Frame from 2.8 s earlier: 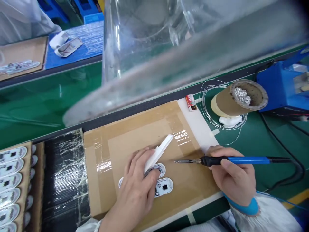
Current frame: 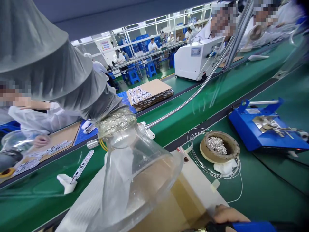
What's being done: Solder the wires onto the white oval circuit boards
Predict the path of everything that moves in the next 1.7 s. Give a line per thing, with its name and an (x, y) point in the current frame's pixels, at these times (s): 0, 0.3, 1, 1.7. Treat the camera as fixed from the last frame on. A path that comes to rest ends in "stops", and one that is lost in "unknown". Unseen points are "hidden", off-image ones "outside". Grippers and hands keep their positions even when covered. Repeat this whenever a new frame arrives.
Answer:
blue soldering iron: hidden (240, 228) outside outside
white oblong plastic housing: hidden (134, 160) outside outside

